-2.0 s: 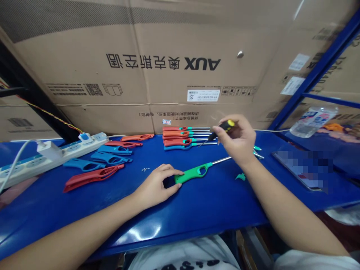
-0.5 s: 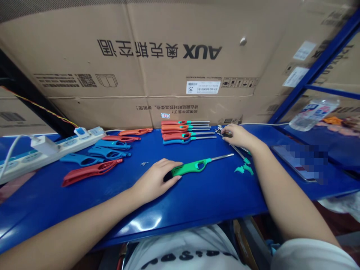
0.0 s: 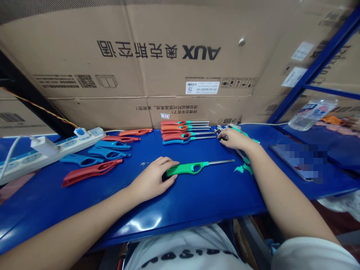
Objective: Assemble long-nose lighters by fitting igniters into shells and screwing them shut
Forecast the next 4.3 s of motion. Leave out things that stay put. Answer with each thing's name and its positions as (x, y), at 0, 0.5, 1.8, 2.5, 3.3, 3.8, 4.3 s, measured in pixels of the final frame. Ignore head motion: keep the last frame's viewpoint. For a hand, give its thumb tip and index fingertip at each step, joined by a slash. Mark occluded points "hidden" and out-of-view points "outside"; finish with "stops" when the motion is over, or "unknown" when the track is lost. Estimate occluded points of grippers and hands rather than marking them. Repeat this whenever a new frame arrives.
green long-nose lighter: (191, 168) (185, 167) (181, 133) stops
orange lighter shell half: (135, 132) (135, 132) (135, 132) (140, 131) (142, 132) (155, 121) (181, 156)
orange lighter shell half: (135, 133) (135, 133) (135, 133) (140, 133) (142, 133) (155, 123) (181, 159)
left hand: (177, 175)/(181, 165) (171, 173)/(175, 166) (171, 135)/(173, 131) (141, 132)/(139, 130) (142, 134)/(141, 135) (154, 126)/(153, 127) (190, 167)/(188, 166)
right hand: (222, 141)/(216, 141) (220, 141)/(217, 140) (221, 141)/(216, 139) (218, 139)/(216, 139) (213, 136)/(211, 136) (199, 141)/(193, 134) (193, 168)/(192, 167)

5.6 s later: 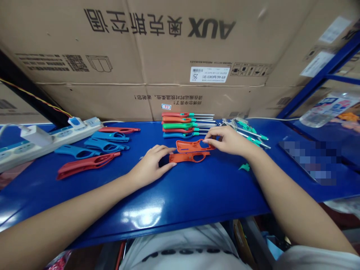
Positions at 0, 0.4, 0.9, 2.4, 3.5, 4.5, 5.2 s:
orange lighter shell half: (192, 146) (192, 169) (191, 169) (189, 166) (189, 166) (188, 166) (182, 166)
orange lighter shell half: (188, 157) (185, 156) (180, 153) stops
igniter with thin wires: hidden hidden hidden hidden (240, 117) (227, 116) (187, 135)
left hand: (177, 163)/(177, 153) (175, 162)/(178, 155) (179, 166)/(183, 158) (178, 172)/(183, 165) (177, 172)/(184, 165) (177, 171)/(184, 164) (176, 159)/(175, 136)
right hand: (204, 141)/(206, 145) (202, 162)/(208, 164) (200, 164)/(211, 162) (243, 132)/(241, 130) (241, 119)/(240, 122) (235, 117)/(234, 118) (203, 136)/(203, 138)

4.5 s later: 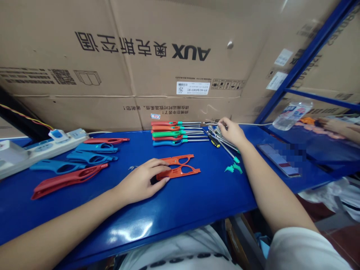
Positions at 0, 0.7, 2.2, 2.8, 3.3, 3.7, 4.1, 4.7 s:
igniter with thin wires: (211, 124) (175, 143) (176, 164) (175, 167) (178, 170) stops
left hand: (168, 177)/(173, 171) (165, 166)/(163, 144) (164, 168)/(170, 162) (167, 168)/(168, 166) stops
right hand: (219, 125)/(218, 125) (190, 142)/(190, 145) (189, 162)/(186, 162) (189, 167)/(182, 165) (192, 168)/(192, 168) (195, 168)/(194, 169) stops

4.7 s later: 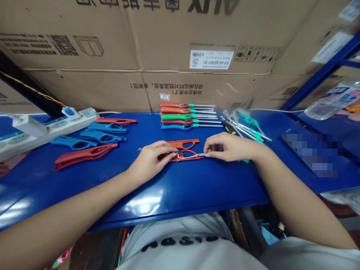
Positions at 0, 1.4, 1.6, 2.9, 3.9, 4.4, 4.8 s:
igniter with thin wires: (188, 157) (188, 157) (188, 157) (188, 157) (186, 158) (182, 158) (180, 158)
right hand: (208, 156)/(206, 157) (206, 155)/(205, 157) (206, 155)/(205, 158) (205, 156)/(206, 157) (194, 158)/(204, 155) (193, 161)/(191, 157) (187, 162)/(187, 161)

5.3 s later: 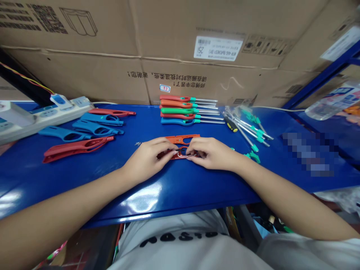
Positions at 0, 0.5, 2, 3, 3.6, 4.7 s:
right hand: (190, 158)/(189, 158) (192, 158)/(188, 160) (187, 158)/(187, 156) (190, 146)/(193, 144) (189, 151)/(190, 151) (188, 151)/(190, 153)

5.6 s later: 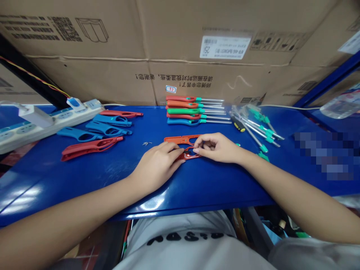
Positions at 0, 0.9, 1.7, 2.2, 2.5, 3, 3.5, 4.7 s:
left hand: (183, 160)/(184, 153) (188, 162)/(191, 155) stops

